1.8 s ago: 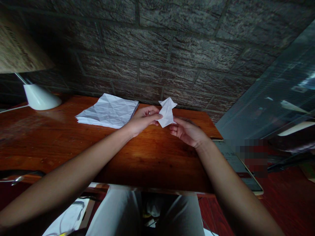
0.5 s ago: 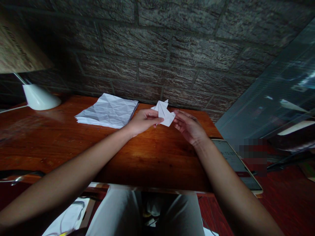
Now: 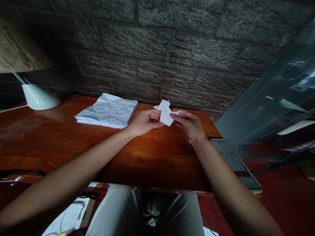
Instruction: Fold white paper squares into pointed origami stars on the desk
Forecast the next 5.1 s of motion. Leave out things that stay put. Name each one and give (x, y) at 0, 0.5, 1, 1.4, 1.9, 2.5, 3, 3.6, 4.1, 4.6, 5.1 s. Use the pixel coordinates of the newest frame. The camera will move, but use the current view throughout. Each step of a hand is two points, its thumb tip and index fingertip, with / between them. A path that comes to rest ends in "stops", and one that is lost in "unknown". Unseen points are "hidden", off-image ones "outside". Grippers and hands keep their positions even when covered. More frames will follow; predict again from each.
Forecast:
white folded origami paper: (166, 113) (168, 111) (165, 112) (164, 113) (162, 112) (164, 109) (165, 107) stops
left hand: (166, 126)/(167, 118) (161, 116)/(163, 110) (161, 114)/(159, 110) (163, 114)/(161, 111) (160, 114)/(158, 111) (158, 114)/(159, 108) (160, 112)/(159, 101) (165, 118)/(163, 112) (164, 117)/(162, 113) (165, 117)/(163, 112) (162, 112)/(162, 103)
right hand: (169, 114)/(173, 111) (172, 112)/(181, 111) (167, 115)/(176, 110) (166, 116)/(174, 111) (160, 126)/(160, 117) (163, 121)/(161, 119) (165, 118)/(164, 116) (165, 117)/(164, 115) (166, 117)/(165, 112) (166, 117)/(166, 111) (167, 120)/(165, 110)

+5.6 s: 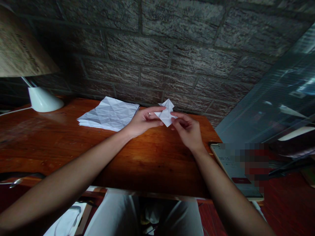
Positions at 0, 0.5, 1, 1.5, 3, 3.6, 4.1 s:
white folded origami paper: (166, 113) (167, 113) (168, 114) (167, 117) (164, 121) stops
left hand: (165, 125)/(167, 109) (162, 117)/(163, 106) (164, 118)/(163, 115) (163, 117)/(161, 116) (160, 115)/(159, 108) (166, 121)/(164, 117) (164, 124)/(164, 126)
right hand: (170, 119)/(169, 114) (167, 121)/(169, 117) (167, 121)/(175, 120) (167, 120)/(173, 120) (165, 126)/(163, 121) (166, 122)/(166, 121) (168, 123)/(165, 122)

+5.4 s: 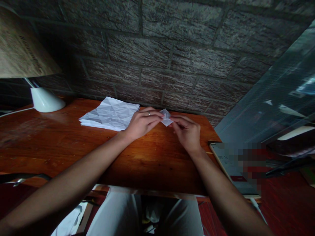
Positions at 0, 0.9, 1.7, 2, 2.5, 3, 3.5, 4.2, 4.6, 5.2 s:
white folded origami paper: (166, 118) (166, 114) (168, 109) (166, 110) (166, 109) (167, 109) (164, 110) (167, 109) (166, 111) (166, 112)
left hand: (162, 121)/(163, 123) (161, 121)/(165, 120) (166, 120)/(167, 111) (168, 121)/(166, 119) (166, 119)/(164, 119) (166, 120)/(163, 115) (165, 117)/(161, 112) (166, 117)/(159, 118) (167, 118)/(165, 113) (167, 119)/(166, 117)
right hand: (172, 121)/(167, 119) (169, 122)/(164, 119) (171, 119)/(167, 118) (169, 120)/(167, 119) (168, 119)/(167, 118) (168, 118)/(167, 117) (168, 119)/(169, 115) (168, 119)/(170, 117) (168, 120)/(174, 110) (167, 120)/(167, 118)

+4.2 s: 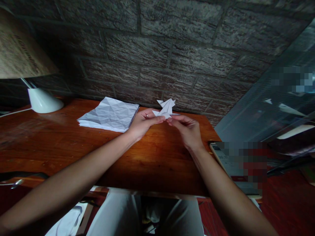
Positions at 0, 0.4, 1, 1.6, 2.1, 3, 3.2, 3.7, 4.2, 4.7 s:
white folded origami paper: (166, 109) (165, 111) (165, 112) (165, 112) (166, 112) (168, 113) (167, 116) stops
left hand: (165, 117)/(159, 118) (166, 118)/(164, 113) (167, 119)/(165, 117) (166, 118)/(164, 116) (166, 119)/(164, 117) (166, 120)/(163, 114) (168, 123)/(165, 118) (167, 122)/(165, 116) (164, 118)/(161, 107) (166, 119)/(165, 116)
right hand: (167, 119)/(169, 117) (167, 120)/(174, 110) (166, 120)/(167, 119) (166, 120)/(167, 118) (166, 120)/(167, 118) (167, 119)/(170, 115) (166, 120)/(167, 118) (166, 120)/(168, 114) (164, 122)/(170, 115) (166, 119)/(173, 109)

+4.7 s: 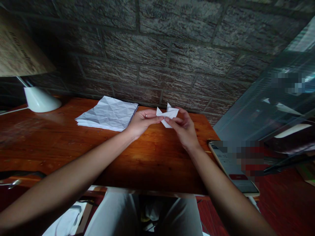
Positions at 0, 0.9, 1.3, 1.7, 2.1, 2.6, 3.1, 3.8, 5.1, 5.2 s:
white folded origami paper: (167, 115) (168, 121) (167, 124) (169, 121) (169, 121) (170, 120) (171, 119) (170, 118) (168, 123) (167, 123)
left hand: (165, 118)/(164, 115) (164, 118)/(162, 117) (164, 118)/(163, 119) (166, 124)/(164, 121) (167, 123)/(165, 119) (167, 124)/(166, 120) (167, 124)/(166, 120) (168, 122)/(167, 121) (166, 125)/(167, 120) (166, 124)/(166, 121)
right hand: (165, 118)/(172, 109) (164, 121)/(168, 114) (163, 123)/(165, 118) (165, 121)/(168, 116) (165, 120)/(169, 116) (168, 119)/(170, 114) (169, 118)/(171, 114) (168, 118)/(171, 112) (169, 120)/(169, 112) (168, 120)/(168, 114)

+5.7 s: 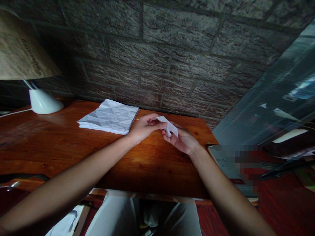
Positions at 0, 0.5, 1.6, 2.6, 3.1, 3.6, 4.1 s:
white folded origami paper: (168, 126) (162, 123) (161, 126) (162, 132) (162, 137) (165, 140) (165, 117)
left hand: (169, 125)/(164, 120) (165, 118)/(160, 118) (166, 122)/(163, 119) (169, 129)/(167, 125) (168, 131)/(166, 130) (169, 135)/(166, 131) (159, 119)/(155, 114)
right hand: (169, 125)/(167, 123) (166, 128)/(167, 116) (168, 121)/(168, 122) (168, 120)/(169, 129) (165, 124)/(164, 128) (168, 121)/(168, 119) (164, 124)/(166, 120)

